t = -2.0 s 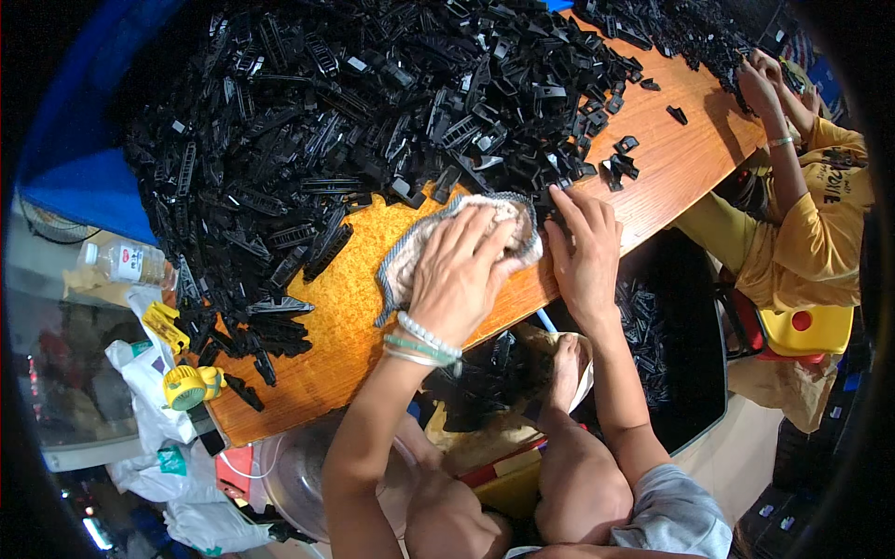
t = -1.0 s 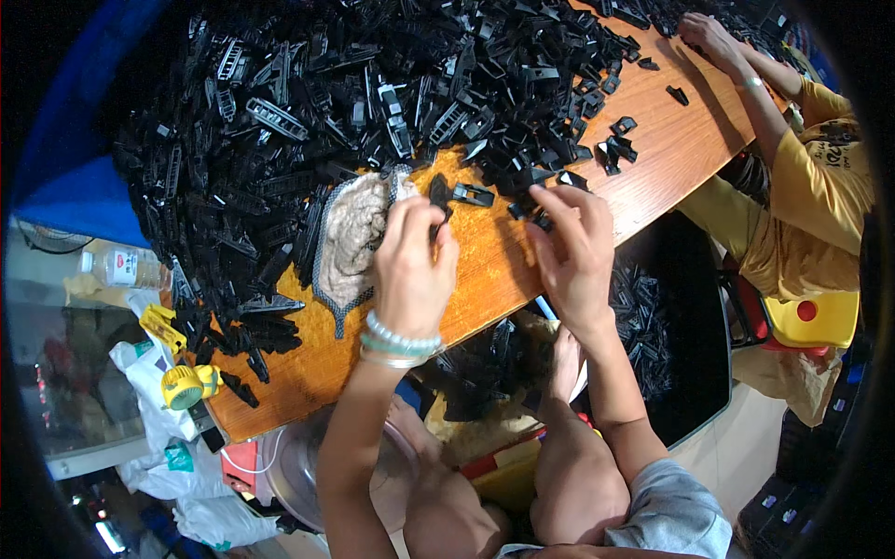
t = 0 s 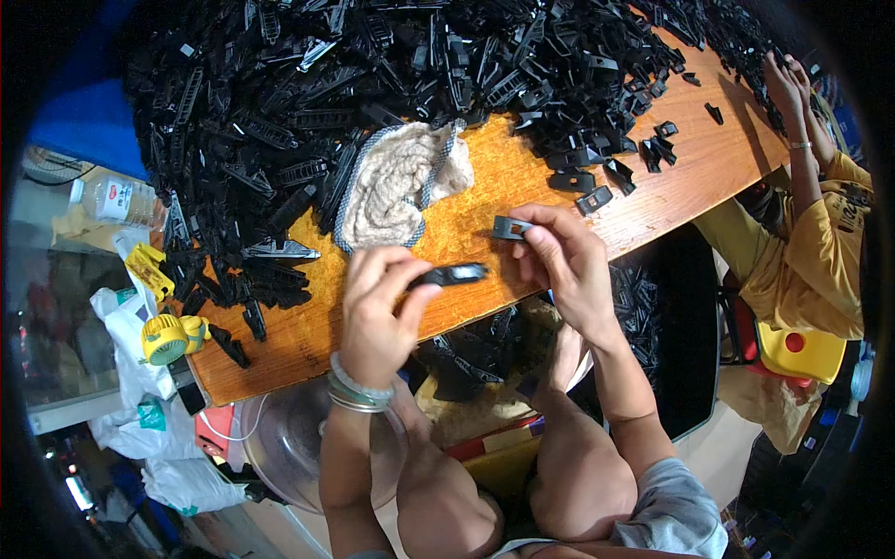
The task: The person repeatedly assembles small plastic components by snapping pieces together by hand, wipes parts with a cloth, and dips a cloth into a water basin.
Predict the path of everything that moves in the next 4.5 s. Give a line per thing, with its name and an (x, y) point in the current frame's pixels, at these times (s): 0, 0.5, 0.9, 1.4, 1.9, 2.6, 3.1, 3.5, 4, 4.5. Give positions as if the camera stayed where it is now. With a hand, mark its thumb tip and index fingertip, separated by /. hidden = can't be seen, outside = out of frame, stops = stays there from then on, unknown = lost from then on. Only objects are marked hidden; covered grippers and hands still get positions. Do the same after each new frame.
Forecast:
small black plastic cap: (512, 229) (473, 276) (458, 281) hidden hidden hidden hidden hidden hidden hidden
long black plastic clip body: hidden hidden hidden (300, 198) (394, 281) (438, 287) (435, 345) hidden hidden hidden
small black plastic cap: (594, 200) (594, 200) (594, 200) (596, 203) (560, 230) (478, 285) (461, 338) hidden hidden hidden
long black plastic clip body: hidden hidden hidden hidden hidden hidden hidden (321, 210) (427, 282) (434, 294)
small black plastic cap: hidden hidden hidden hidden hidden hidden (554, 183) (551, 184) (517, 201) (469, 290)
left hand: (429, 285)/(419, 265) (424, 295)/(417, 272) (437, 298)/(430, 269) (298, 208)/(288, 192) (391, 298)/(382, 258) (422, 301)/(415, 277) (417, 296)/(404, 264) (337, 209)/(314, 211) (410, 298)/(403, 275) (414, 311)/(413, 288)
right hand: (524, 228)/(509, 214) (488, 287)/(481, 259) (472, 298)/(464, 270) (600, 218)/(598, 185) (563, 240)/(577, 212) (480, 300)/(472, 264) (475, 355)/(457, 319) (573, 197)/(578, 175) (547, 204)/(521, 172) (482, 308)/(473, 274)

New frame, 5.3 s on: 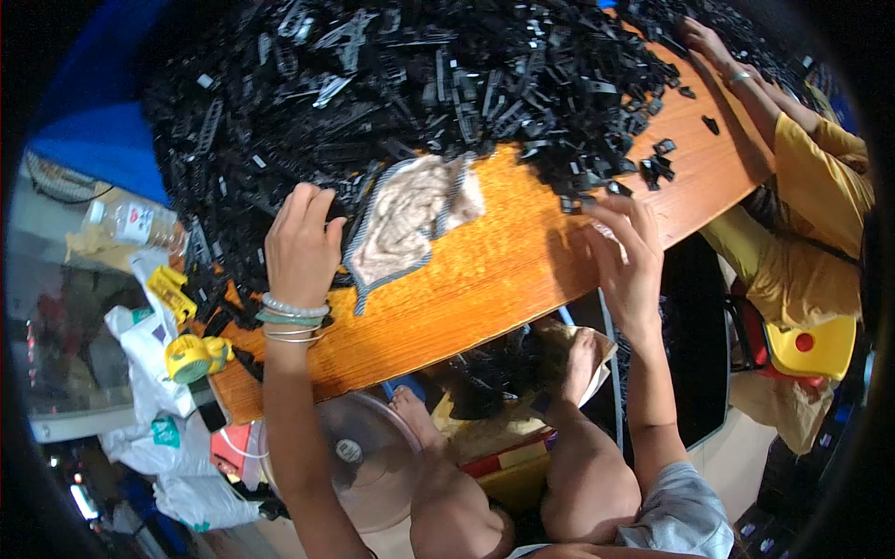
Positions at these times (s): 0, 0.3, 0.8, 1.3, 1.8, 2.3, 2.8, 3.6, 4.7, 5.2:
beige cloth with blue checked trim: (410, 217) (410, 217) (410, 217) (410, 217) (410, 217) (410, 217) (420, 210) (452, 203) (393, 239) (393, 239)
long black plastic clip body: hidden (403, 265) (430, 289) (411, 335) (439, 322) (436, 321) hidden hidden hidden hidden
small black plastic cap: (575, 204) (575, 209) (590, 219) (554, 250) (484, 298) (449, 316) hidden hidden hidden hidden
long black plastic clip body: hidden hidden hidden hidden hidden hidden hidden hidden (495, 257) (493, 291)
small black plastic cap: hidden hidden hidden hidden hidden hidden hidden hidden (579, 236) (529, 287)
left hand: (333, 217)/(327, 190) (399, 274)/(395, 254) (428, 305)/(422, 274) (402, 349)/(393, 331) (435, 336)/(420, 317) (430, 334)/(420, 318) (465, 226)/(470, 201) (471, 239)/(470, 196) (516, 288)/(513, 257) (475, 303)/(472, 283)
right hand: (589, 233)/(590, 213) (578, 219)/(582, 197) (588, 233)/(594, 215) (572, 240)/(549, 230) (487, 308)/(477, 284) (464, 325)/(450, 302) (571, 194)/(565, 150) (594, 177)/(589, 152) (594, 229)/(577, 216) (540, 298)/(532, 269)

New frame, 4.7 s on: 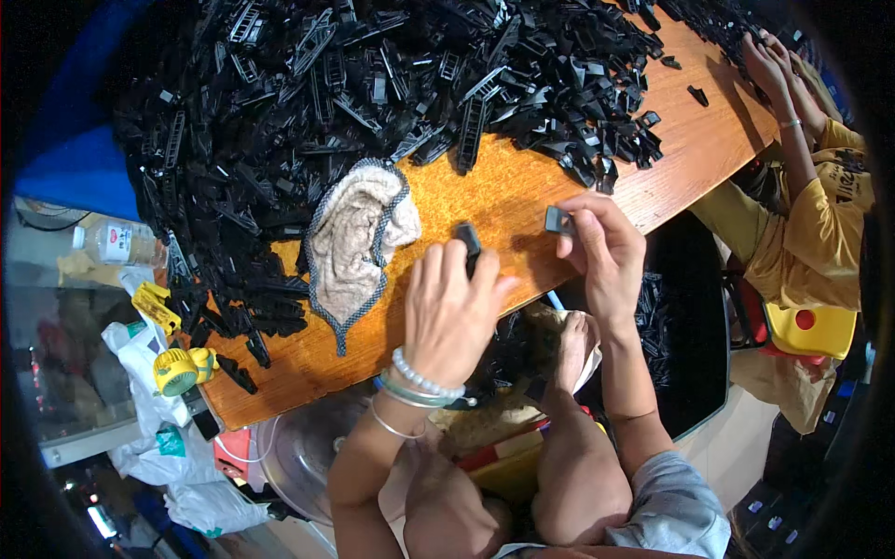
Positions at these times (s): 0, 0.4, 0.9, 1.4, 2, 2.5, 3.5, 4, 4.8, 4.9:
long black plastic clip body: (468, 247) (470, 283) (477, 283) hidden hidden hidden hidden hidden hidden hidden
small black plastic cap: (558, 219) (506, 277) (495, 281) hidden hidden hidden hidden hidden hidden hidden
long black plastic clip body: (470, 134) (470, 134) (470, 134) (483, 154) (363, 438) (369, 443) (432, 315) hidden hidden hidden
small black plastic cap: hidden hidden hidden (610, 177) (642, 163) (627, 198) (466, 299) hidden hidden hidden
long black plastic clip body: hidden hidden hidden hidden hidden hidden (443, 144) (443, 144) (427, 249) (398, 327)
left hand: (494, 279)/(487, 246) (452, 296)/(447, 276) (476, 309)/(462, 274) (473, 175)/(459, 150) (364, 457)/(353, 437) (373, 449)/(359, 439) (413, 333)/(409, 318) (430, 314)/(403, 278) (407, 272)/(405, 259) (379, 355)/(375, 337)
right hand: (575, 211)/(555, 198) (519, 288)/(508, 258) (507, 304)/(499, 278) (598, 190)/(611, 166) (627, 170)/(632, 150) (618, 201)/(624, 189) (484, 309)/(467, 282) (472, 354)/(455, 319) (553, 168)/(554, 142) (561, 162)/(560, 139)

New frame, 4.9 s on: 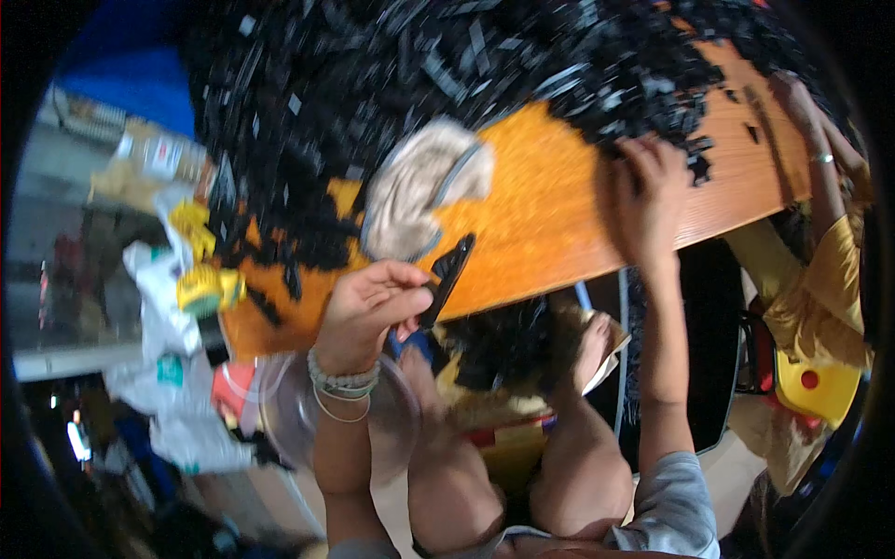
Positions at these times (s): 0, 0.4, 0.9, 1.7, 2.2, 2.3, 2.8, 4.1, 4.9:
long black plastic clip body: (446, 279) (371, 405) (422, 347) (483, 265) (479, 271) (486, 270) hidden hidden hidden
small black plastic cap: hidden hidden (611, 164) (541, 186) (511, 264) (517, 266) hidden hidden hidden
left hand: (418, 306)/(418, 287) (368, 408)/(362, 412) (418, 372)/(397, 357) (467, 278)/(458, 252) (466, 284)/(463, 262) (468, 283)/(467, 260) (486, 316)/(458, 256) (650, 218)/(660, 189) (636, 239)/(665, 203)
right hand: (624, 163)/(627, 140) (639, 151)/(636, 129) (617, 180)/(618, 153) (540, 197)/(549, 173) (532, 276)/(525, 249) (532, 281)/(523, 253) (558, 272)/(557, 239) (636, 30)/(634, 27) (585, 33)/(603, 3)

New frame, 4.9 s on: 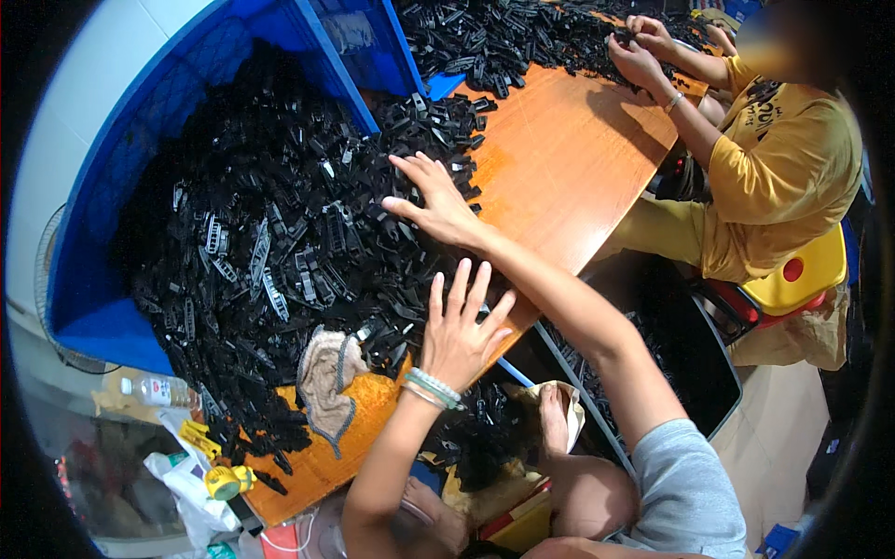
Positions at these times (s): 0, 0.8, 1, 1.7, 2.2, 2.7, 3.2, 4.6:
beige cloth with blue checked trim: (329, 380) (329, 380) (329, 380) (335, 367) (270, 370) (252, 411) (385, 553) outside
left hand: (506, 329)/(510, 291) (502, 324)/(490, 291) (488, 332)/(484, 299) (359, 413)/(353, 398) (263, 369)/(259, 353) (234, 434)/(231, 407) (409, 546)/(410, 531) (437, 468)/(429, 463)
right hand: (389, 198)/(396, 154) (405, 129)/(405, 118) (417, 134)/(422, 117) (400, 374)/(376, 353) (362, 388)/(327, 355) (266, 366)/(261, 343) (414, 534)/(376, 548) outside

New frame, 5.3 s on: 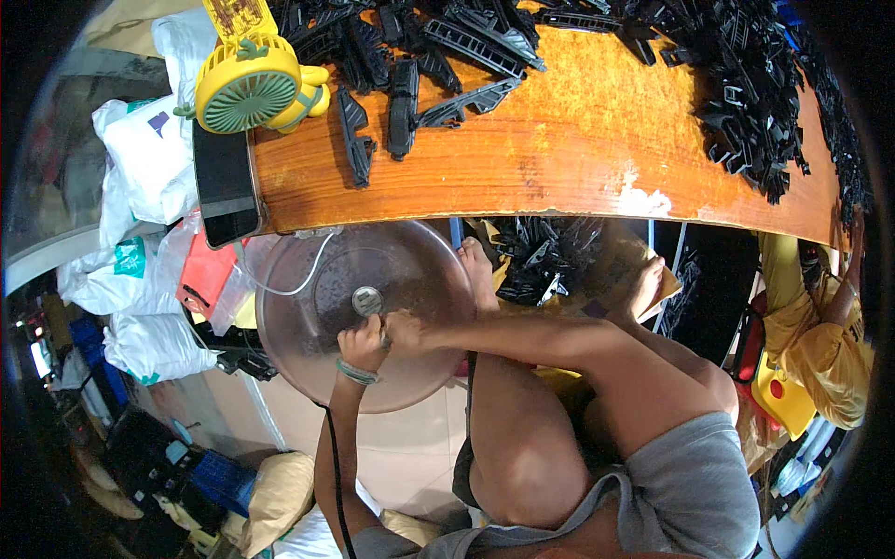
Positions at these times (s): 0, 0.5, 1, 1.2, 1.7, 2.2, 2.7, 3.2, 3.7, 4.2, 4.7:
beige cloth with blue checked trim: (383, 333) (369, 325) (314, 334) (317, 358) (304, 387) (316, 392) (325, 380) (311, 382) (350, 340) (343, 380) (428, 403)
left hand: (382, 328)/(372, 324) (364, 306)/(358, 317) (343, 339)/(342, 334) (306, 370)/(331, 353) (294, 396)/(306, 369) (300, 397)/(316, 367) (316, 389)/(331, 367) (299, 396)/(307, 366) (319, 371)/(346, 326) (306, 417)/(327, 359) (393, 370)/(417, 362)
right hand: (384, 343)/(390, 338) (351, 348)/(382, 347) (374, 342)/(362, 342) (342, 372)/(335, 350) (453, 235)/(452, 216) (523, 236)/(528, 215) (459, 252)/(450, 229) (388, 360)/(403, 359) (501, 276)/(510, 257) (546, 307)/(547, 294) (543, 307)/(552, 302)

